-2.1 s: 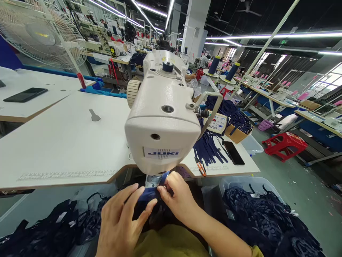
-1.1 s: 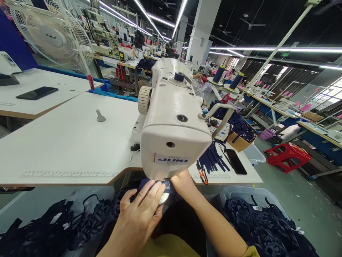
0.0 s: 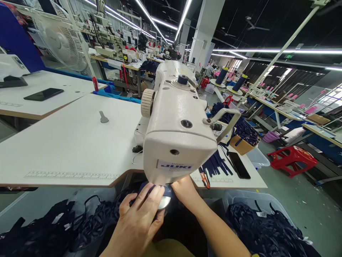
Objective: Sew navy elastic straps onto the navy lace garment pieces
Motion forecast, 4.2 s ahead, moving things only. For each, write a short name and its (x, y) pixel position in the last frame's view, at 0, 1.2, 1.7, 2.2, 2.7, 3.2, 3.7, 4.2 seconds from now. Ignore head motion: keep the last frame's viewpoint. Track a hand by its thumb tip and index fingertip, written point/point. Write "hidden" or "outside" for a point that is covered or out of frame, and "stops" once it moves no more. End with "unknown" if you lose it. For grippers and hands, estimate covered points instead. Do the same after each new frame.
navy lace garment: (159, 191) (154, 213) (176, 217) (169, 214) (166, 220) (161, 214) (166, 208) (167, 207)
right hand: (169, 173)/(164, 173) (162, 215)/(164, 217) (184, 196)/(179, 206) (174, 194)/(173, 202) (168, 212)/(165, 212) (166, 193)/(167, 193) (173, 177)/(172, 176) (173, 173)/(170, 175)

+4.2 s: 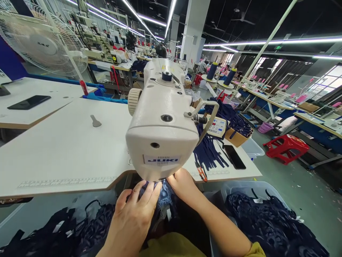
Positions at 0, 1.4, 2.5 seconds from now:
navy lace garment: (165, 202) (166, 198) (170, 206)
left hand: (149, 201)/(161, 185) (155, 202)/(162, 186) (156, 204)/(163, 186)

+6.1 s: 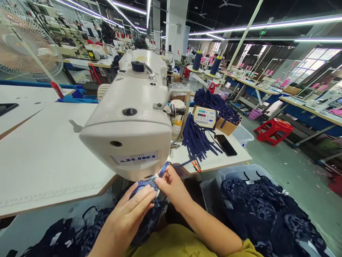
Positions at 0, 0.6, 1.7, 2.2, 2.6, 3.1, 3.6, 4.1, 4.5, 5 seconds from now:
navy lace garment: (151, 208) (152, 207) (155, 206) (157, 204) (159, 202) (159, 204) (161, 204) (161, 202) (151, 212) (147, 208)
left hand: (148, 206)/(155, 194) (148, 204)/(156, 192) (151, 194)/(156, 182) (151, 194)/(156, 182) (150, 196)/(155, 183) (153, 198)/(154, 184) (154, 196)/(157, 183) (155, 195)/(157, 181) (139, 210)/(142, 196) outside
right hand: (156, 181)/(159, 177) (159, 178)/(158, 174) (153, 165)/(149, 166) (153, 166)/(150, 167) (153, 167)/(148, 168) (152, 167)/(150, 169) (153, 167)/(150, 167) (155, 163)/(151, 165) (160, 197)/(167, 205) (158, 195)/(166, 203)

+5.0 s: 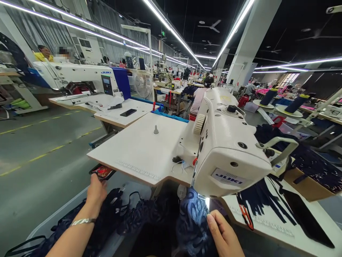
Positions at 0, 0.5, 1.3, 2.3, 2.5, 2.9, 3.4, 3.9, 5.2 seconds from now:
navy lace garment: (193, 221) (206, 238) (194, 236) (208, 225) (209, 225) (209, 221) (208, 217) (211, 221) (196, 202)
left hand: (105, 165)/(102, 165) (141, 180)/(142, 188) (188, 231)/(193, 229) (206, 217)/(212, 205) (206, 217)/(212, 205) (206, 218)/(209, 203) (218, 235)/(207, 205) (203, 227)/(206, 209) (190, 212)/(206, 204)
right hand: (208, 217)/(212, 232) (226, 229)/(231, 248) (201, 213)/(201, 216) (212, 198)/(212, 197) (213, 199)/(212, 197) (213, 200)/(212, 201) (233, 220)/(238, 229) (244, 218)/(243, 213) (211, 200)/(205, 200)

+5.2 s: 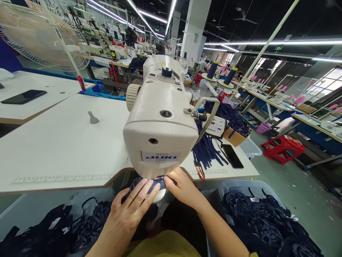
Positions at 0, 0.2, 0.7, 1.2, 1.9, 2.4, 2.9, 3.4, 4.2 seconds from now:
navy lace garment: (150, 188) (149, 188) (150, 188) (149, 188) (151, 188) (168, 244) (165, 205) (158, 203) (156, 222)
navy elastic strap: hidden hidden hidden hidden hidden hidden (78, 234) (106, 222) (154, 200)
left hand: (143, 202)/(158, 187) (142, 202)/(159, 188) (141, 201)/(159, 186) (140, 205)/(155, 188) (146, 206)/(160, 191) (158, 235)/(143, 243) (56, 241)/outside unknown
right hand: (166, 179)/(160, 182) (166, 178)/(160, 183) (165, 178)/(160, 181) (165, 177)/(161, 183) (170, 179)/(167, 175) (199, 249)/(193, 247) (248, 168)/(245, 169) (219, 176)/(218, 174) (162, 204)/(156, 201)

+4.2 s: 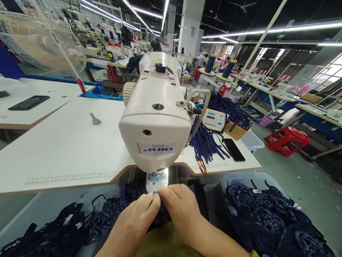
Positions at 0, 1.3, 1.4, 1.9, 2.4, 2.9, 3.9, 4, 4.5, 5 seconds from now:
navy lace garment: (159, 213) (161, 211) (161, 209) (160, 212) (164, 209) (164, 209) (162, 209) (158, 204) (154, 182) (156, 181)
navy elastic strap: (157, 193) hidden hidden (166, 200) (170, 203) (183, 195) (178, 193) (174, 186) (168, 173) hidden
left hand: (152, 210)/(161, 199) (154, 204)/(156, 201) (153, 204)/(153, 198) (165, 210)/(164, 211) (167, 216)/(167, 212) (166, 216)/(166, 217) (162, 211)/(164, 207) (160, 203)/(161, 194) (151, 202)/(163, 190) (161, 194)/(163, 178)
right hand: (164, 196)/(158, 193) (169, 204)/(169, 209) (170, 200)/(171, 205) (169, 204)/(167, 205) (168, 213)/(169, 195) (169, 211)/(169, 208) (167, 204)/(168, 201) (164, 196)/(165, 193) (163, 178)/(166, 171) unknown

